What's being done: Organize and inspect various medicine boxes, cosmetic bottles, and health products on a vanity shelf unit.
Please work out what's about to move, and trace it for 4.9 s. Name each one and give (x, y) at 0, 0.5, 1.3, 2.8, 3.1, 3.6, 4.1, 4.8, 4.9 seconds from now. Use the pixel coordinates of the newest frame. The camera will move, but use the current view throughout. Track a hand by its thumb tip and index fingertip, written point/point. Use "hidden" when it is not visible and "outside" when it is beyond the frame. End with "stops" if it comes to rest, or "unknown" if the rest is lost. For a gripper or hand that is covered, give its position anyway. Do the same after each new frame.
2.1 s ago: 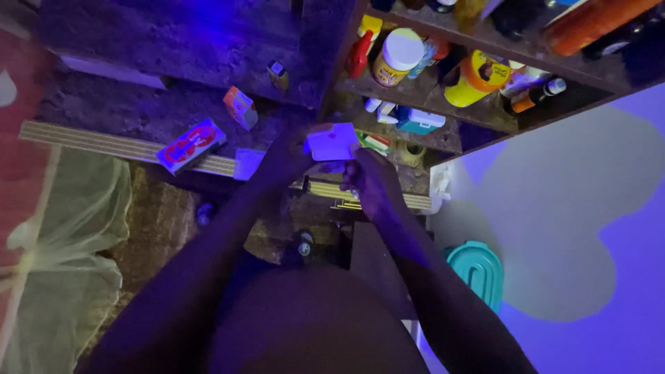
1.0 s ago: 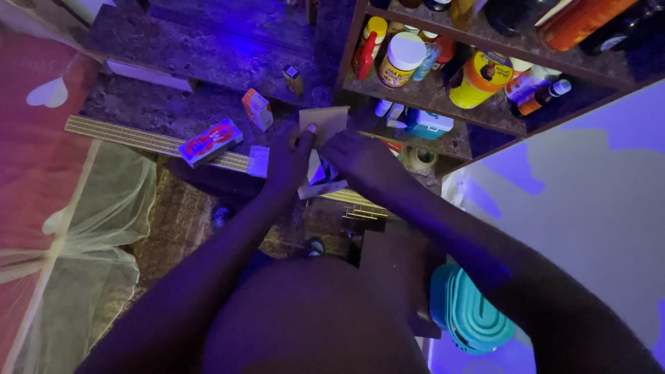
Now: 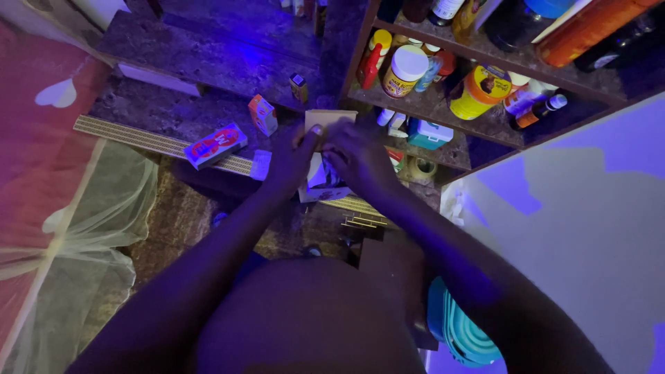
white cardboard medicine box: (326, 164) (315, 159) (321, 164) (323, 156) (327, 152) (338, 164) (338, 173) (335, 179) (335, 179)
left hand: (317, 129)/(327, 130) (303, 124)/(310, 129) (327, 154)/(323, 138) (313, 136)/(320, 133) (315, 139)/(319, 136) (308, 132)/(330, 147) (318, 135)/(345, 156) (322, 143)/(343, 162) (321, 143)/(341, 163)
right hand: (325, 156)/(326, 145) (335, 161)/(319, 144) (345, 148)/(352, 139) (356, 150)/(362, 145) (343, 151)/(347, 146) (367, 138)/(361, 128) (356, 159)/(355, 154) (350, 172)/(352, 161) (348, 172)/(347, 162)

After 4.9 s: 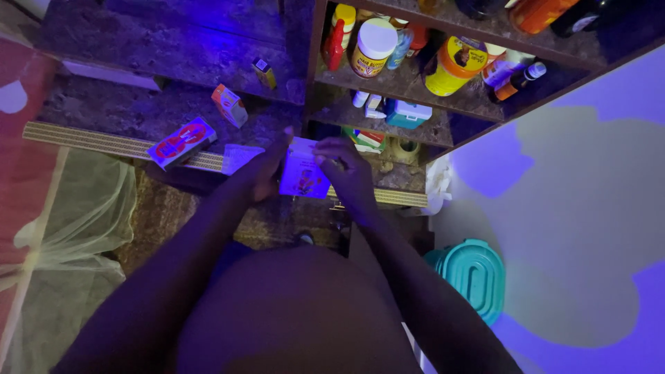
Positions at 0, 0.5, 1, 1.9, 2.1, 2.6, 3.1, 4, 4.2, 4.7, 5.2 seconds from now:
white cardboard medicine box: (306, 168) (299, 164) (334, 99) hidden hidden hidden hidden hidden hidden hidden hidden
silver foil blister pack: hidden hidden hidden hidden hidden hidden hidden (327, 164) (300, 173) (259, 190) (213, 209)
left hand: (289, 130)/(313, 150) (289, 145)/(292, 142) (253, 167)/(257, 165) (211, 197)/(221, 197) (219, 199)/(226, 195) (233, 183)/(246, 181) (233, 180)/(244, 179) (307, 164)/(311, 166) (302, 156)/(304, 161) (255, 173)/(257, 173) (204, 197)/(206, 191)
right hand: (319, 161)/(317, 151) (305, 185)/(316, 136) (344, 112)/(359, 87) (340, 107)/(343, 96) (363, 133)/(371, 124) (374, 112)/(384, 94) (382, 114)/(392, 93) (346, 166)/(346, 156) (328, 162)/(325, 155) (355, 150)/(356, 145) (363, 121)/(380, 109)

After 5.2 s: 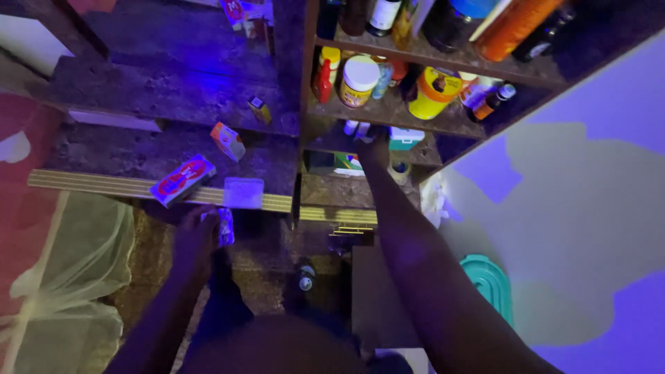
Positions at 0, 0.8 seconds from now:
small white tube: (365, 139) (341, 121)
right hand: (358, 139)/(374, 126) (365, 112)/(376, 104)

